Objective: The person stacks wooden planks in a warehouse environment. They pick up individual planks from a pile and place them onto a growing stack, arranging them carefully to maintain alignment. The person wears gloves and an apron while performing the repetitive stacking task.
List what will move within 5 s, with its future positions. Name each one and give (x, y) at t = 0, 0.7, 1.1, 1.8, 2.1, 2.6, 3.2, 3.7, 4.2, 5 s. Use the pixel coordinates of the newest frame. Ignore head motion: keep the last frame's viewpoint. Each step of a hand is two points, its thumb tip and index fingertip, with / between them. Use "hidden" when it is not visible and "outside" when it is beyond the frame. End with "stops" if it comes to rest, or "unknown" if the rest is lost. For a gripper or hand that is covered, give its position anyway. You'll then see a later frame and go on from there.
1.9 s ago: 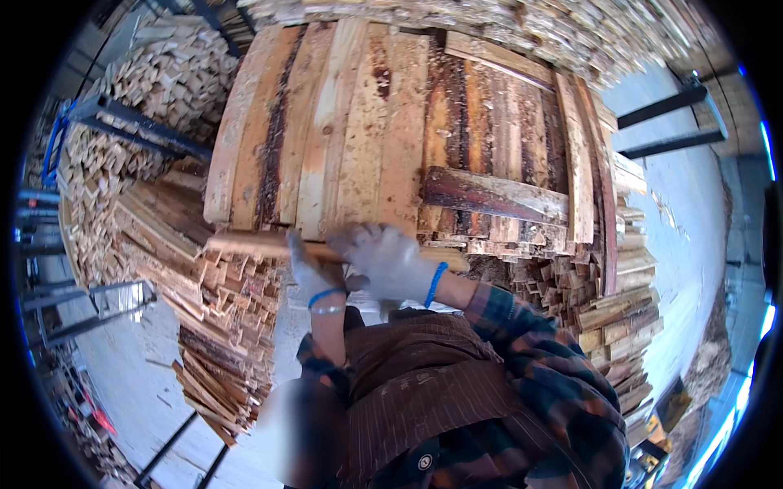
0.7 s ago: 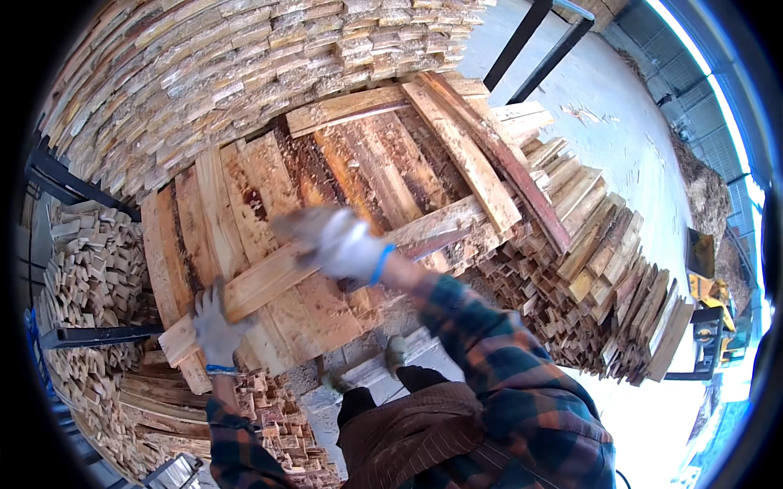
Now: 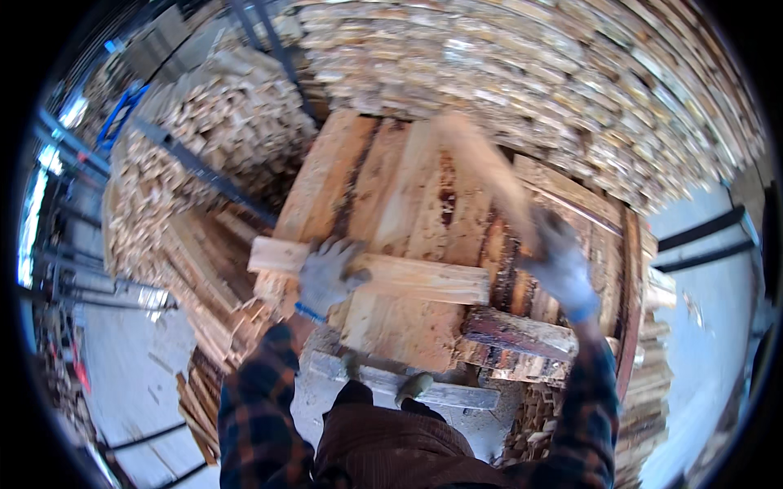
pale wide wooden plank: (371, 273) (378, 268) (403, 275) (393, 270) (374, 267) (374, 267) (374, 267) (338, 263) (346, 254) (346, 254)
tan wooden plank: (499, 183) (414, 147) (442, 153) (424, 143) (420, 143) (370, 199) (364, 213) (470, 227) (454, 249) (454, 249)
long reddish-brown plank: (631, 300) (631, 300) (631, 300) (621, 289) (536, 199) (467, 161) (430, 161) (422, 138) stops
left hand: (372, 277)/(362, 241) (365, 269)/(356, 241) (357, 265)/(349, 239) (358, 260)/(355, 239) (424, 179)/(419, 140) (371, 231)/(383, 175) (359, 245)/(368, 187) (395, 244)/(366, 201) (250, 320)/(227, 313) (218, 311)/(211, 314)
right hand: (527, 264)/(539, 214) (419, 166)/(419, 145) (476, 192)/(486, 164) (605, 317)/(630, 288) (551, 266)/(567, 211) (474, 200)/(474, 148) (401, 185)/(407, 149) (457, 284)/(487, 246) (323, 365)/(322, 325) (226, 291)/(231, 259)

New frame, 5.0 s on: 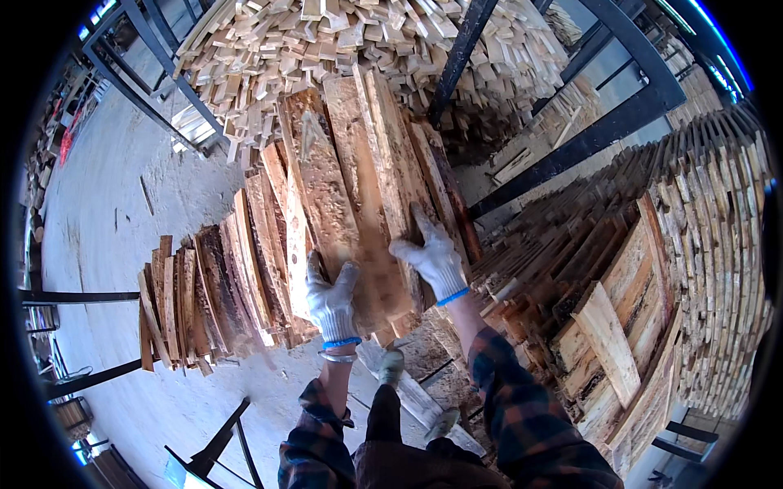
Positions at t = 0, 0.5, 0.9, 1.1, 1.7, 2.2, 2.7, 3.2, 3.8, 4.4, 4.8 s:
bundle of rough wooden planks: (361, 196) (379, 206) (372, 279) (382, 338) (547, 370) (621, 330) (631, 338) (627, 337) (623, 320) stops
left hand: (354, 264)/(320, 249) (351, 262)/(353, 250) (360, 362)/(367, 344) (362, 410)/(362, 392) (454, 444)/(465, 404) (622, 285)/(613, 264) (604, 261)/(605, 241) (621, 274)/(614, 241) (609, 252)/(596, 242) (614, 246)/(600, 235) (608, 244)/(590, 233)
right hand: (393, 250)/(422, 207) (416, 230)/(434, 214) (429, 315)/(422, 304) (441, 365)/(435, 349) (582, 438)/(569, 386) (649, 365)/(641, 354) (649, 423)/(645, 413) (651, 387)/(642, 387) (651, 362)/(636, 372) (654, 366)/(650, 368) (644, 369)/(666, 366)

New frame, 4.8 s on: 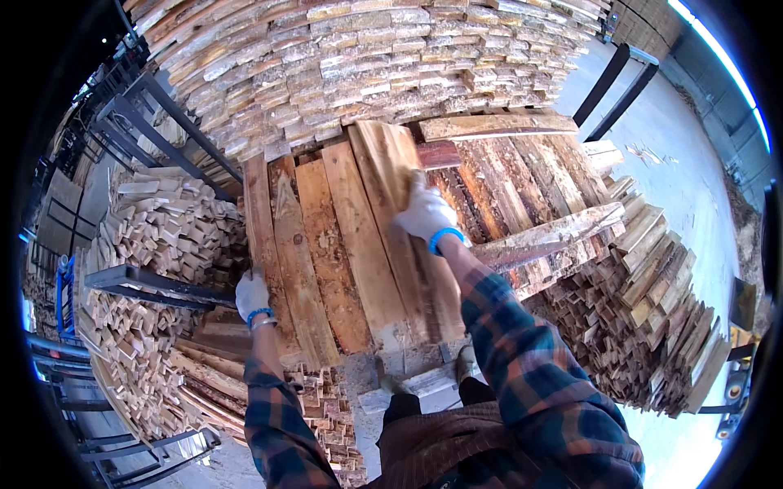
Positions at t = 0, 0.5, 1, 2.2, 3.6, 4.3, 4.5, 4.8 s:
bundle of bark-edged planks: (192, 392) (192, 392) (192, 392) (192, 392) (235, 396) (240, 415) (258, 407) (264, 415)
left hand: (257, 266)/(254, 270) (255, 272)/(252, 281) (249, 304)/(227, 306) (328, 400)/(328, 394) (258, 429)/(259, 428) (294, 443)/(294, 435) (304, 422)/(302, 415) (313, 430)/(311, 427)
right hand: (397, 226)/(427, 172) (435, 203)/(448, 163) (425, 231)/(425, 194) (377, 318)/(340, 285) (249, 388)/(249, 359) (275, 418)/(268, 380) (311, 386)/(307, 365) (326, 408)/(323, 393)

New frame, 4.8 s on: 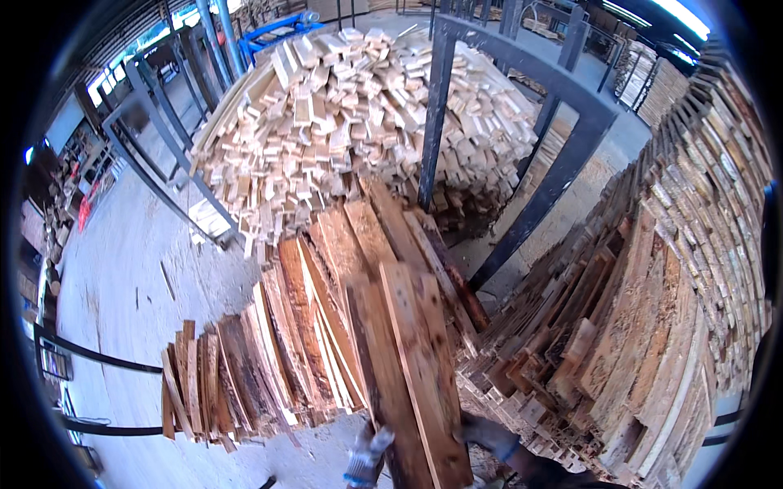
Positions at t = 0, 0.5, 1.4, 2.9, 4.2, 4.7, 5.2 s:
bundle of bark-edged planks: (410, 373) (440, 423) (688, 450) stops
left hand: (383, 417)/(381, 409) (370, 447)/(386, 463) (687, 439)/(684, 421) (650, 459)/(674, 423) (670, 420)/(680, 399) (665, 414)/(674, 394) (680, 446)/(692, 430)
right hand: (454, 432)/(444, 408) (478, 420)/(455, 405) (685, 459)/(701, 449) (685, 466)/(698, 452) (675, 419)/(676, 413) (684, 428)/(690, 419) (678, 458)/(689, 447)

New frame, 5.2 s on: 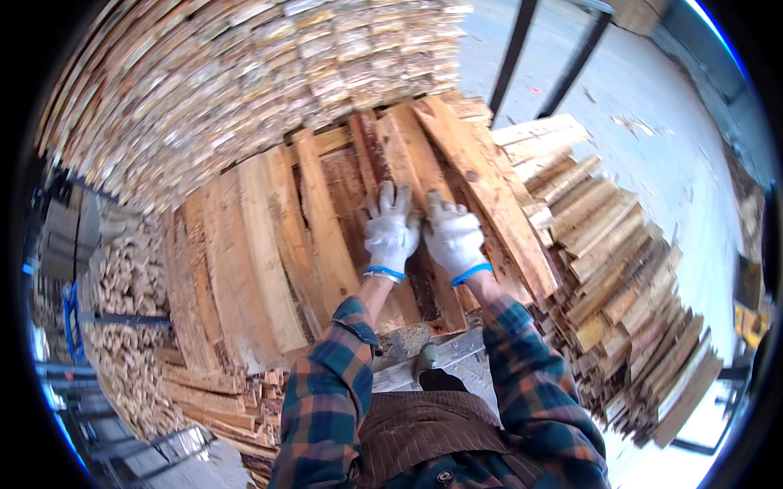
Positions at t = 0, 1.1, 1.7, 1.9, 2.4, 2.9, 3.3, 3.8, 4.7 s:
bundle of bark-edged planks: (410, 214) (381, 216) (373, 219) (380, 220) (378, 225) (375, 217) (381, 214) (405, 206) (408, 204)
left hand: (414, 213)/(404, 188) (314, 255)/(283, 235) (309, 253)/(285, 235) (309, 250)/(286, 233) (306, 249)/(284, 234) (371, 248)/(345, 212) (359, 250)/(339, 219) (349, 247)/(325, 219) (347, 251)/(318, 222)
right hand: (430, 223)/(435, 194) (401, 209)/(415, 183) (361, 322)/(342, 290) (360, 310)/(338, 288) (363, 311)/(354, 309) (359, 318)/(356, 335) (416, 300)/(404, 306) (480, 215)/(510, 167) (483, 193)/(490, 163)

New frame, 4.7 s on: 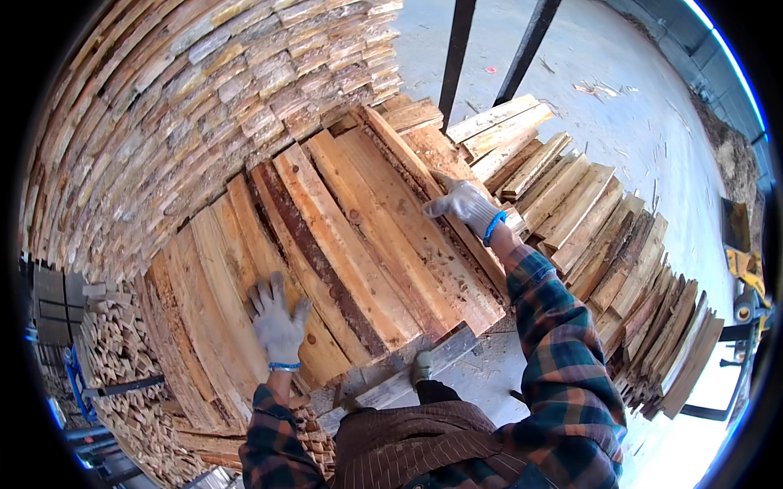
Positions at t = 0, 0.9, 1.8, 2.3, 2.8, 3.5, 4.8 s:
bundle of bark-edged planks: (355, 244) (365, 233) (365, 256) (332, 270) (332, 270) hidden hidden
left hand: (308, 299)/(273, 275) (293, 301)/(263, 277) (306, 287)/(274, 264) (304, 298)/(272, 283) (279, 458)/(282, 457) (257, 443)/(257, 455) (260, 455)/(263, 452)
right hand: (434, 212)/(438, 174) (435, 153)/(439, 153) (488, 300)/(492, 285) (457, 308)/(455, 311) (375, 408)/(375, 397) (262, 431)/(270, 432) (253, 445)/(246, 428)

